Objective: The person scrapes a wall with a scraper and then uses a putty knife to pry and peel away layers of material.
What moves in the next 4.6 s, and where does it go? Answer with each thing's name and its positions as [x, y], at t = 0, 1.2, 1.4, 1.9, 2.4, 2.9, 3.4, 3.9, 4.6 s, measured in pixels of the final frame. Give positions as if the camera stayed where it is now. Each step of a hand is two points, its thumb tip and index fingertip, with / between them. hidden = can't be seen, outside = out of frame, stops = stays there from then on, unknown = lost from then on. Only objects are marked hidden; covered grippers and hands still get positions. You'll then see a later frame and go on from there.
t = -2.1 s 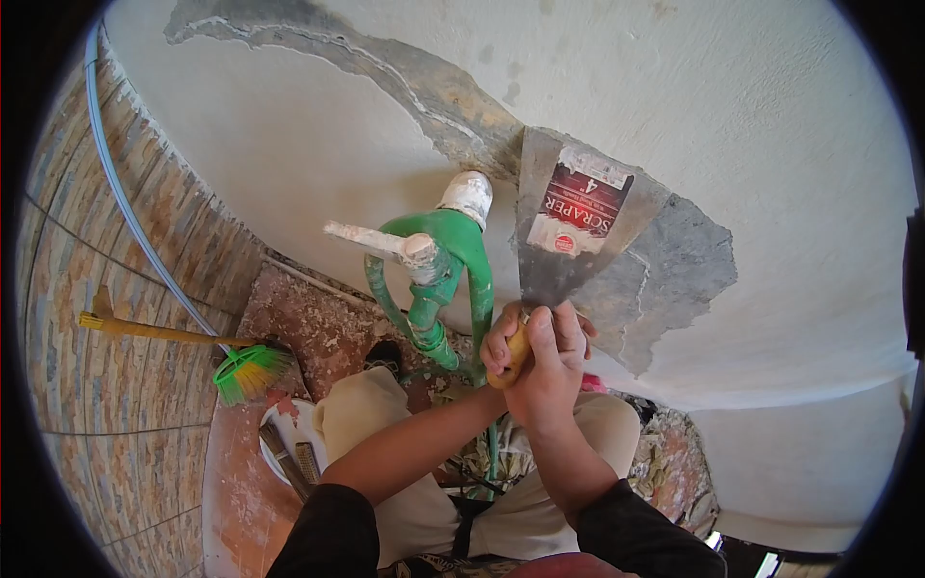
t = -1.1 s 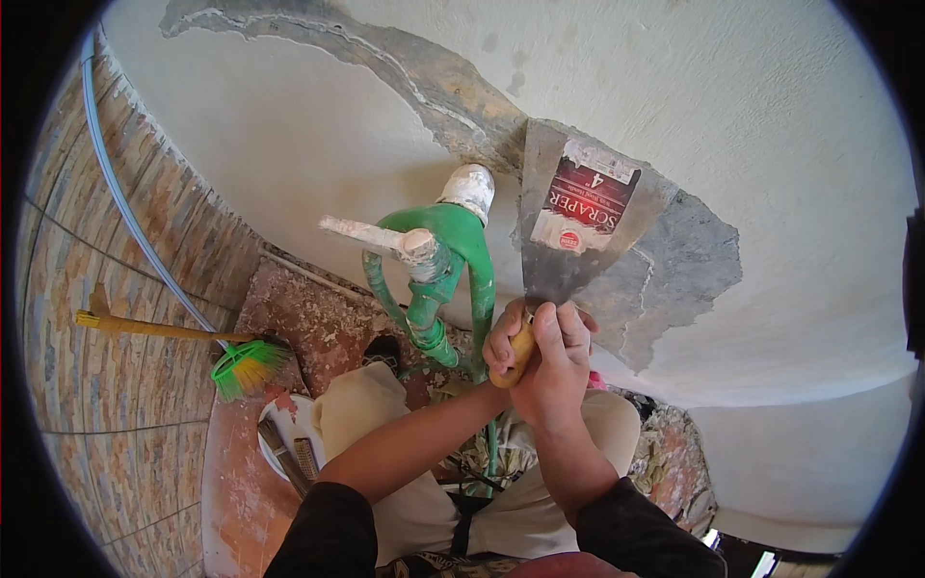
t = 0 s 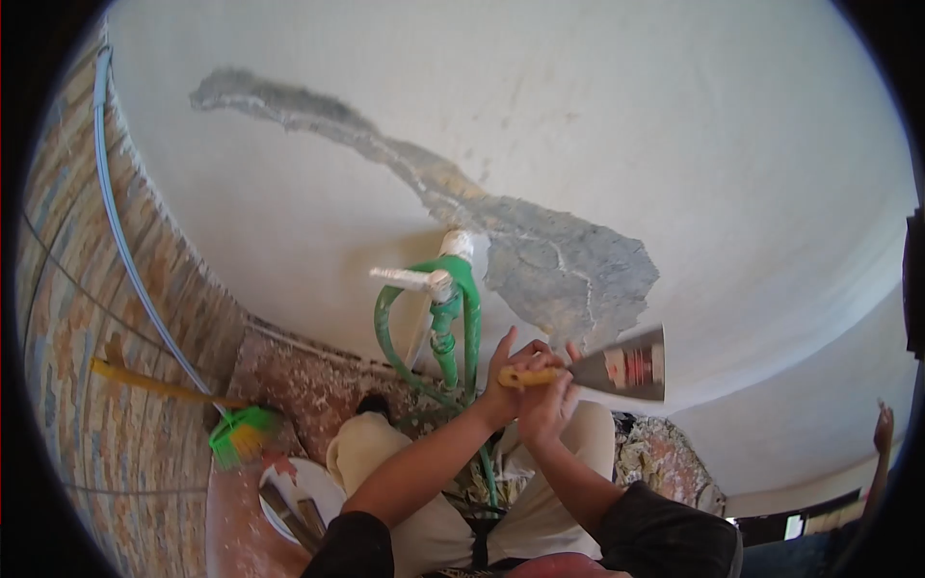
metal scraper with yellow handle and red label: [596, 370] [579, 375] [577, 383] [560, 386] [592, 265] [284, 137] [250, 135] [246, 140] [229, 142]
left hand: [521, 342]/[522, 331] [586, 392]/[554, 365] [582, 407]/[558, 356] [567, 413]/[535, 369] [567, 395]/[561, 380] [534, 414]/[530, 394] [533, 412]/[529, 392] stops
right hand: [562, 372]/[570, 348] [531, 420]/[532, 403] [530, 416]/[525, 400] [533, 435]/[544, 415] [591, 348]/[609, 282] [311, 185]/[321, 130] [265, 170]/[281, 118] [257, 175]/[275, 122] [241, 177]/[262, 120]

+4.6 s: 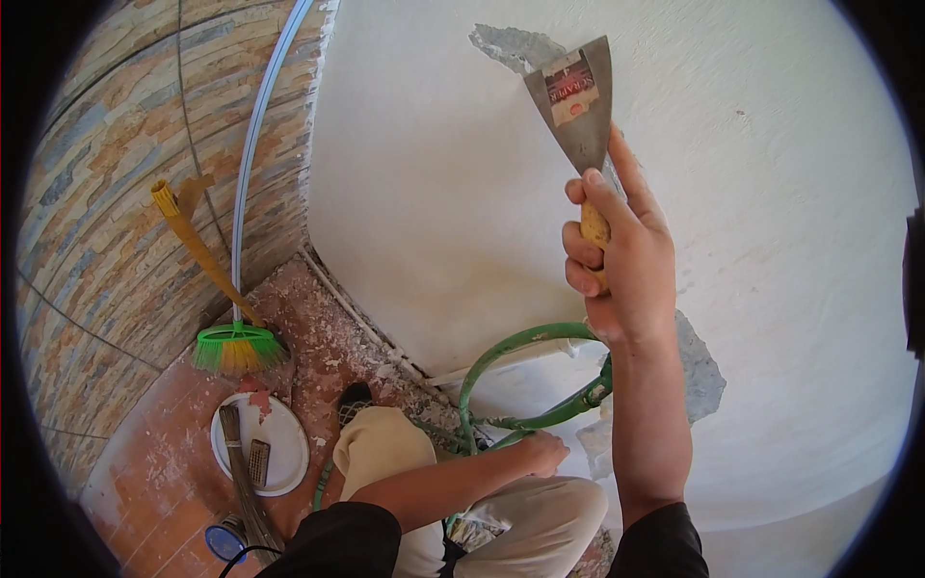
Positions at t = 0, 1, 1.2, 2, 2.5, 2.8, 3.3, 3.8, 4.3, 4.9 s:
metal scraper with yellow handle and red label: [581, 133] [742, 359] [674, 420] [667, 416] [666, 413] [675, 415] [674, 408] [663, 413] [667, 414] [601, 406]
left hand: [554, 472]/[554, 455] [555, 472]/[557, 454] [544, 474]/[539, 460] [528, 486]/[535, 474] [543, 485]/[548, 479] [561, 505]/[567, 494] [559, 492]/[562, 486] [557, 493]/[558, 488] [560, 491]/[564, 484] [615, 423]/[627, 387]
right hand: [600, 183]/[607, 140] [693, 388]/[701, 347] [650, 407]/[627, 405] [651, 407]/[632, 435] [647, 404]/[630, 433] [658, 406]/[642, 436] [653, 398]/[638, 425] [646, 408]/[633, 428] [653, 406]/[639, 418] [557, 405]/[559, 392]

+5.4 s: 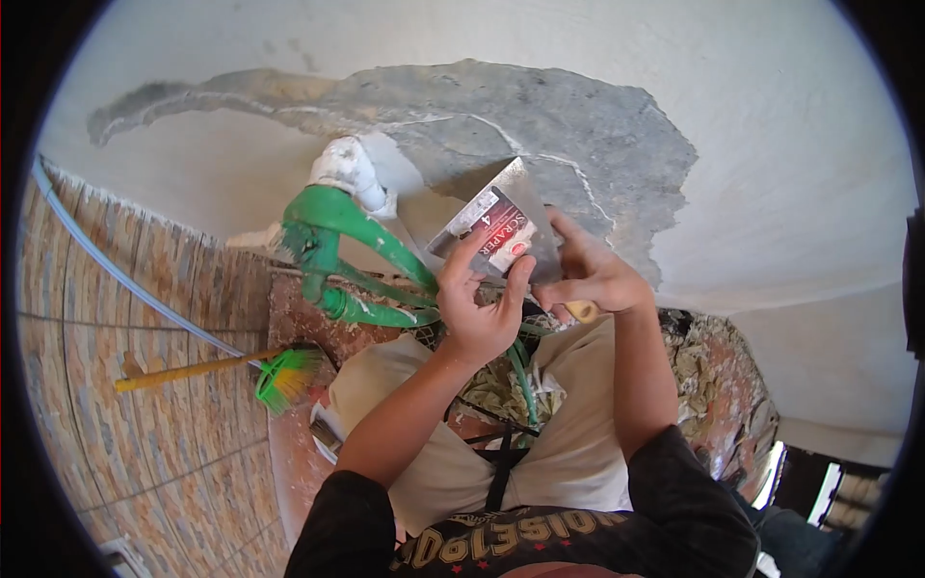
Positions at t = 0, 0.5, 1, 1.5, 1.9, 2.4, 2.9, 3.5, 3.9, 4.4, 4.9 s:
metal scraper with yellow handle and red label: [513, 253] [525, 252] [532, 231] [555, 241] [506, 233] [498, 236] [498, 243] [494, 242] [497, 249] [522, 240] [521, 240]
left hand: [525, 265]/[477, 231] [525, 279]/[505, 254] [541, 281]/[504, 237] [588, 299]/[554, 233] [544, 274]/[492, 218] [556, 274]/[502, 213] [555, 274]/[504, 215] [552, 275]/[509, 215] [550, 280]/[527, 224] [557, 281]/[542, 235] [558, 283]/[544, 236]
right hand: [540, 300]/[524, 219] [694, 239]/[567, 197] [657, 244]/[588, 205] [680, 348]/[646, 292] [629, 398]/[577, 328] [619, 362]/[575, 338] [609, 370]/[564, 342] [596, 381]/[555, 350] [543, 426]/[545, 384] [626, 336]/[602, 343] [607, 336]/[589, 343]

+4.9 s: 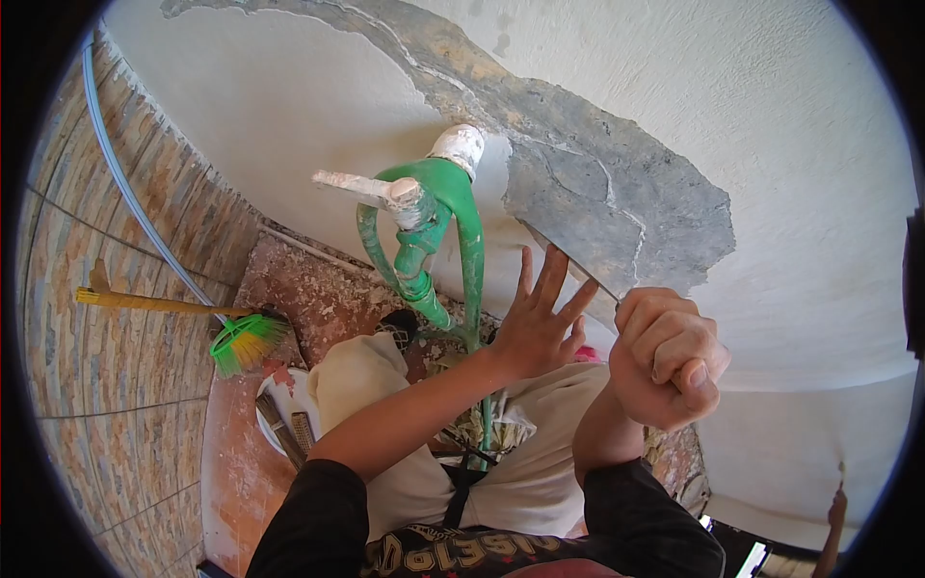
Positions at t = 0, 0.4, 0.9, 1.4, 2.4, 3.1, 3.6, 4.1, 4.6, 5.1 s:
metal scraper with yellow handle and red label: [591, 277] [591, 280] [594, 284] [597, 284] [607, 278] [629, 277] [633, 279] [594, 279] [590, 272] [585, 276]
right hand: [692, 363]/[658, 371] [706, 347]/[667, 362] [706, 352]/[666, 370] [705, 341]/[668, 366] [719, 326]/[681, 348] [719, 341]/[674, 355] [724, 343]/[678, 357] [715, 350]/[668, 362] [710, 348]/[658, 365] [704, 358]/[649, 369]

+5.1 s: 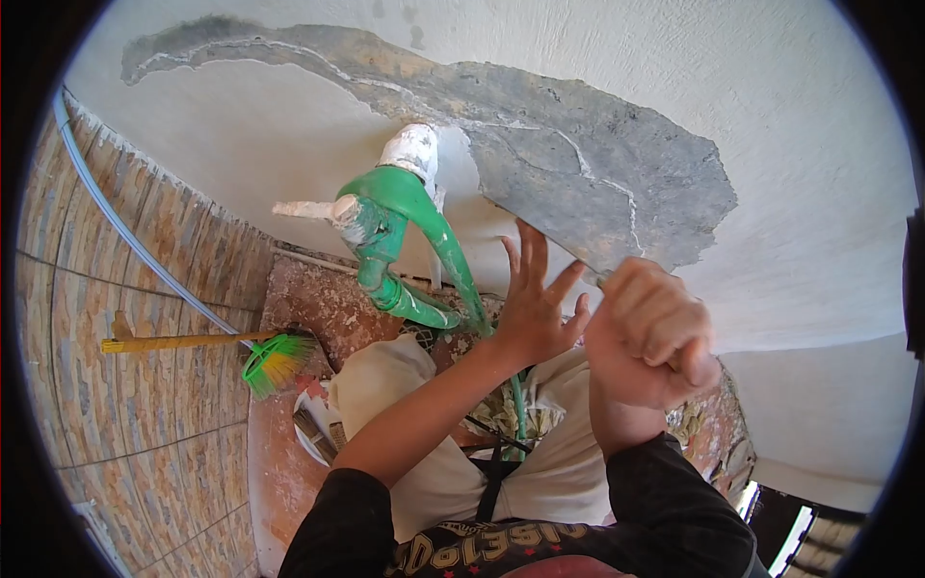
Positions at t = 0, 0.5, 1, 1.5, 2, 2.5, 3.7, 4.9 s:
left hand: [584, 298]/[588, 253] [583, 300]/[589, 252] [584, 304]/[591, 260] [584, 310]/[575, 280] [585, 301]/[581, 268] [586, 303]/[588, 267] [585, 305]/[591, 258] [585, 302]/[590, 259]
right hand: [702, 340]/[643, 355] [705, 342]/[644, 349] [702, 356]/[641, 366] [706, 368]/[652, 380] [707, 354]/[642, 362] [706, 360]/[647, 368] unknown

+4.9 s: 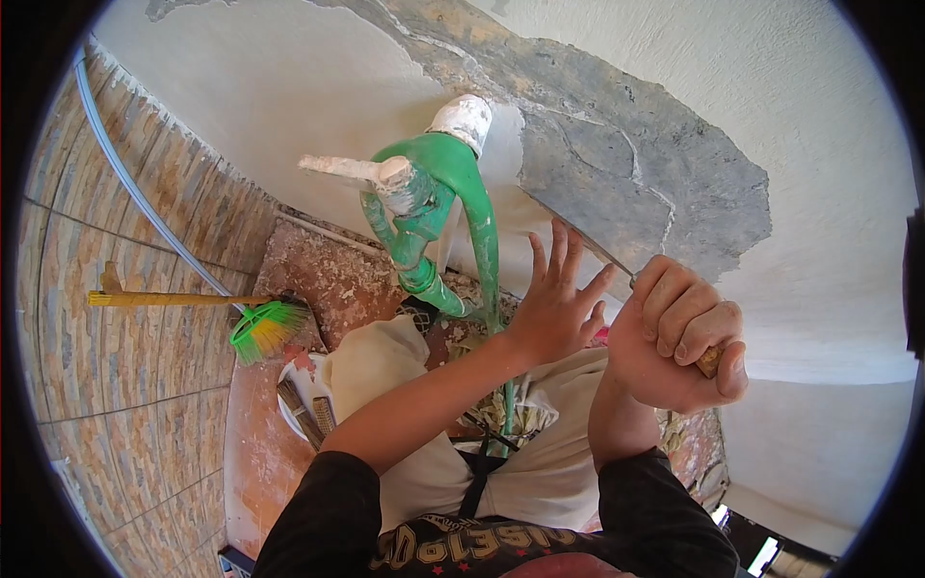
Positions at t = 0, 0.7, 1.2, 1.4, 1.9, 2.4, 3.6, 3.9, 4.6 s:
right hand: [744, 355]/[680, 358] [741, 359]/[677, 360] [741, 359]/[677, 361] [740, 362]/[673, 362] [737, 360]/[674, 363] [740, 370]/[672, 358] [739, 373]/[668, 359] unknown

